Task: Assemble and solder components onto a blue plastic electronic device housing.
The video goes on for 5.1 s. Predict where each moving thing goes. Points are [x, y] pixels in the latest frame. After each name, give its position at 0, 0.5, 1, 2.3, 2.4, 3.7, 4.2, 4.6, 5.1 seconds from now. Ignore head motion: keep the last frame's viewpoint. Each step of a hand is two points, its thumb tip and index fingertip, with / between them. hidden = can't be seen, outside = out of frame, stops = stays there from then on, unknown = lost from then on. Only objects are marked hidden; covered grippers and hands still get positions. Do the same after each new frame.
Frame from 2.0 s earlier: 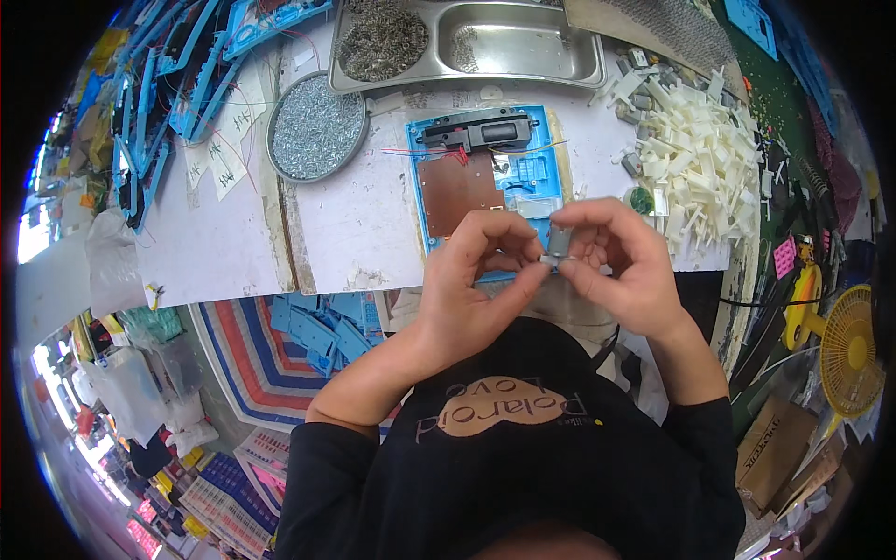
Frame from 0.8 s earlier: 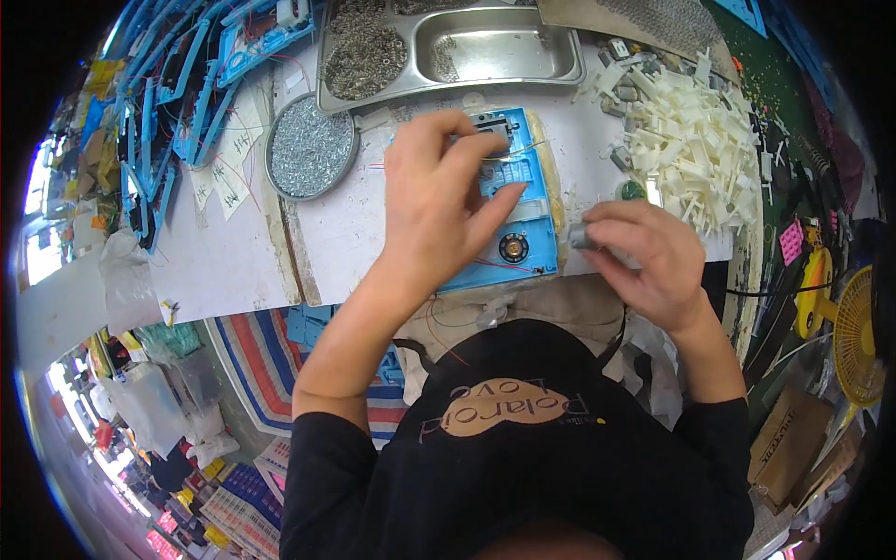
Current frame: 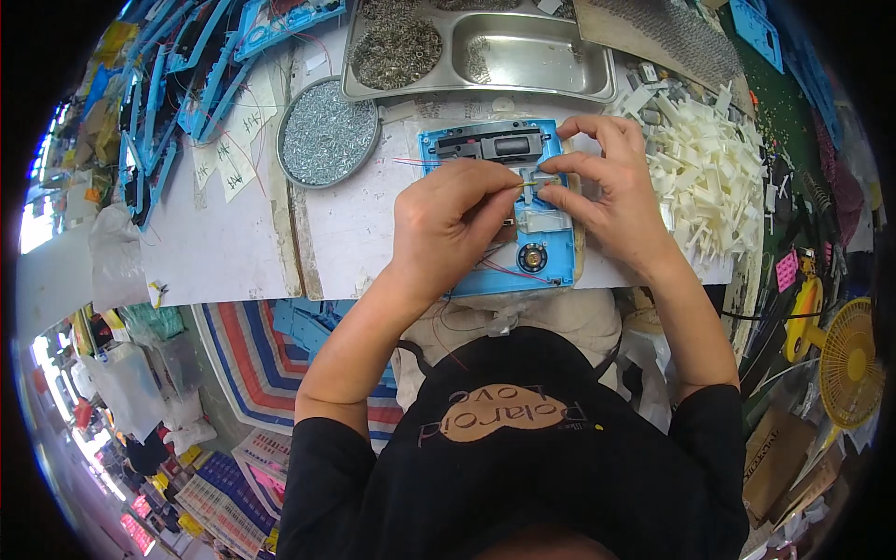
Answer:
black soldering iron: hidden hidden hidden [648, 278] [648, 278] [660, 266] [664, 263] [650, 261] [637, 256]
thin yellow wire pair: [526, 183] [531, 172] [501, 174] [547, 185] [547, 185] [548, 175] stops
left hand: [510, 195]/[512, 179] [522, 186]/[524, 178] [489, 179]/[487, 178] [531, 199]/[531, 189] [531, 199]/[531, 190] [533, 197]/[535, 190] [528, 198]/[535, 188] [530, 187]/[539, 176] [522, 191]/[524, 188]
right hand: [553, 193]/[555, 168] [546, 181]/[550, 164] [701, 220]/[712, 218] [625, 275]/[644, 255] [624, 275]/[643, 255] [637, 272]/[659, 253] [641, 267]/[664, 247] [627, 265]/[650, 245] [615, 261]/[634, 243]

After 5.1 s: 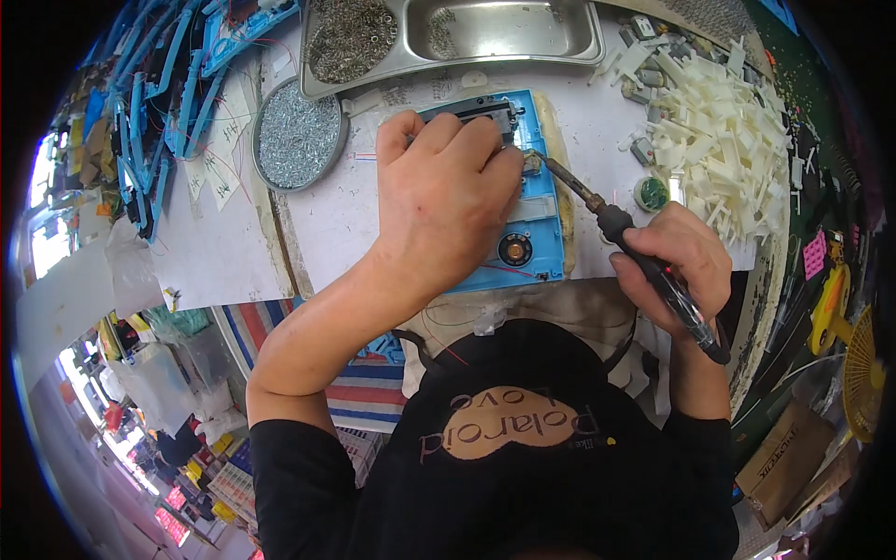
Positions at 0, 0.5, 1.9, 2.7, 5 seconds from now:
black soldering iron: [636, 246] [633, 247] [632, 247] [646, 252] [500, 102]
thin red wire: [365, 158] [365, 158] [365, 158] [365, 158] [461, 145]
left hand: [500, 175]/[501, 173] [506, 175]/[503, 175] [506, 170]/[511, 163] [505, 170]/[508, 168] [470, 161]/[460, 148]
right hand: [612, 251]/[630, 232] [610, 250]/[629, 231] [609, 251]/[629, 230] [620, 251]/[641, 229] [474, 139]/[452, 63]

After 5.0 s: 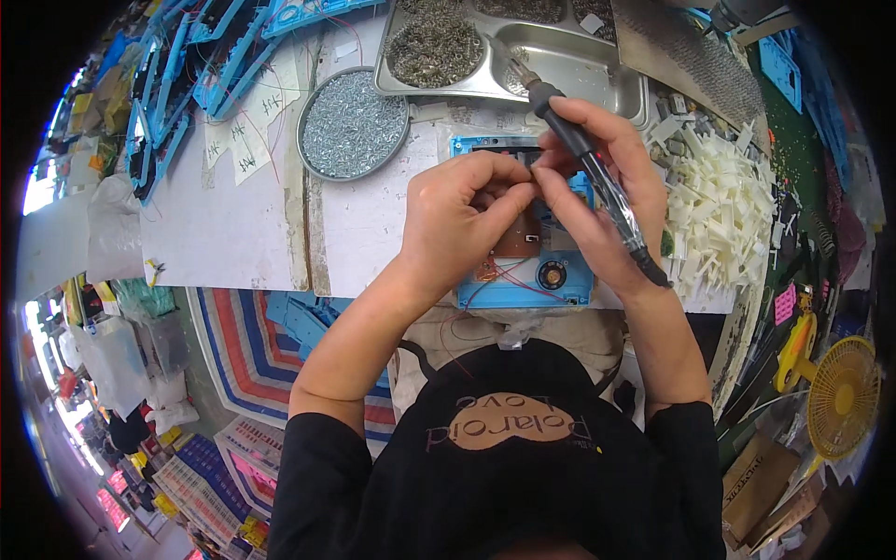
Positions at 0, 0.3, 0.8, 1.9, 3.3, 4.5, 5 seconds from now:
black soldering iron: [580, 148] [575, 170] [552, 188] [575, 170] [628, 270] [630, 267] [625, 261]
thin red wire: [532, 175] [538, 194] hidden [526, 182] [525, 178] [524, 178] [518, 184]
left hand: [529, 190]/[521, 177] [528, 201]/[524, 188] [519, 205]/[519, 189] [514, 192]/[514, 185] [507, 188]/[502, 183] [516, 191]/[503, 187] [519, 188]/[504, 185]
right hand: [546, 173]/[553, 106] [552, 198]/[553, 142] [542, 201]/[526, 149] [542, 186]/[553, 132] [606, 276]/[622, 250] [607, 275]/[621, 250] [604, 261]/[614, 238]

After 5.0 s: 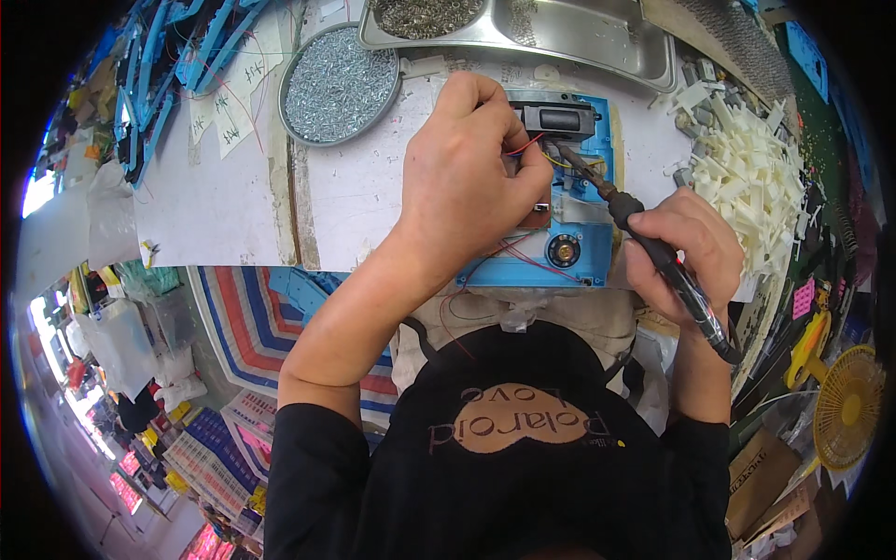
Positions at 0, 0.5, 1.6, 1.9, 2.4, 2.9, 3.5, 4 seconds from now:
black soldering iron: [650, 241] [645, 237] [661, 250] [677, 254] [714, 241] [700, 234] [673, 302] [686, 302]
left hand: [528, 151]/[510, 146] [523, 148]/[509, 144] [521, 144]/[510, 142] [529, 150]/[512, 137] [564, 201]/[568, 190] [558, 212]/[567, 201] [541, 234]/[556, 224] [539, 236]/[556, 226]
right hand: [625, 239]/[638, 213] [623, 233]/[632, 207] [633, 249]/[653, 222] [657, 256]/[680, 230] [666, 257]/[694, 215] [669, 246]/[700, 203] [650, 308]/[663, 288] [666, 307]/[682, 287]

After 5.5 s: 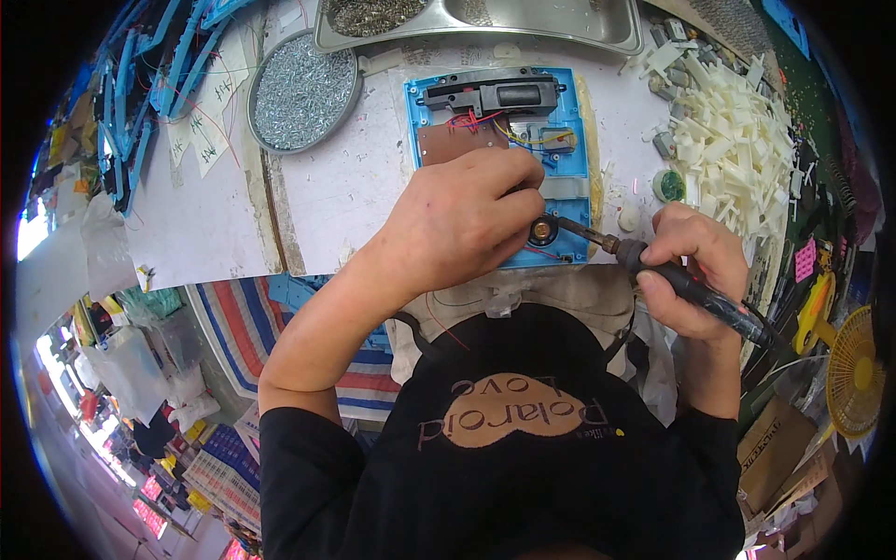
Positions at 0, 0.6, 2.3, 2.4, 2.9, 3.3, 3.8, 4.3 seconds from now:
black soldering iron: [661, 270] [792, 292] hidden hidden hidden hidden hidden hidden
left hand: [515, 219]/[531, 208] [507, 224]/[518, 206] [518, 177]/[539, 146] [519, 177]/[539, 146] [512, 157]/[531, 127] [536, 134]/[540, 117] [539, 100]/[551, 70] [499, 107]/[492, 50]
right hand: [639, 283]/[653, 258] [796, 300]/[802, 282] [568, 143]/[586, 144] [569, 142]/[586, 142] [625, 132]/[626, 118] unknown

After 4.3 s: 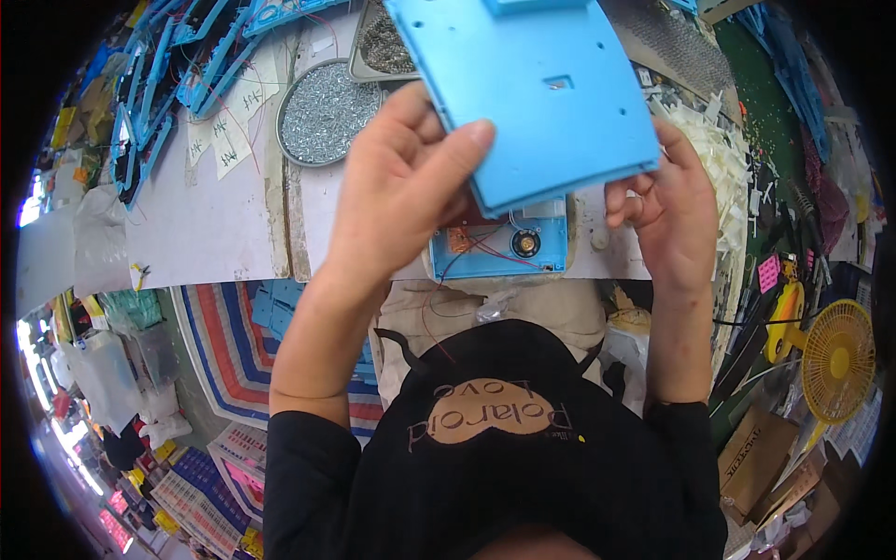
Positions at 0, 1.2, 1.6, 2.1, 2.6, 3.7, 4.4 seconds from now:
blue plastic housing cover: [532, 91] [495, 188] [493, 193] [499, 192] [499, 183] [506, 172] [512, 200]
left hand: [506, 137]/[501, 96] [453, 240]/[419, 174] [449, 260]/[424, 198] [448, 282]/[436, 200] [454, 287]/[440, 227] [456, 286]/[430, 230] [332, 125]/[323, 122]
right hand: [621, 178]/[621, 122] [555, 222]/[548, 180] [556, 230]/[547, 181] [566, 226]/[542, 181] [485, 262]/[447, 223] [468, 269]/[451, 255] [402, 193]/[384, 172]

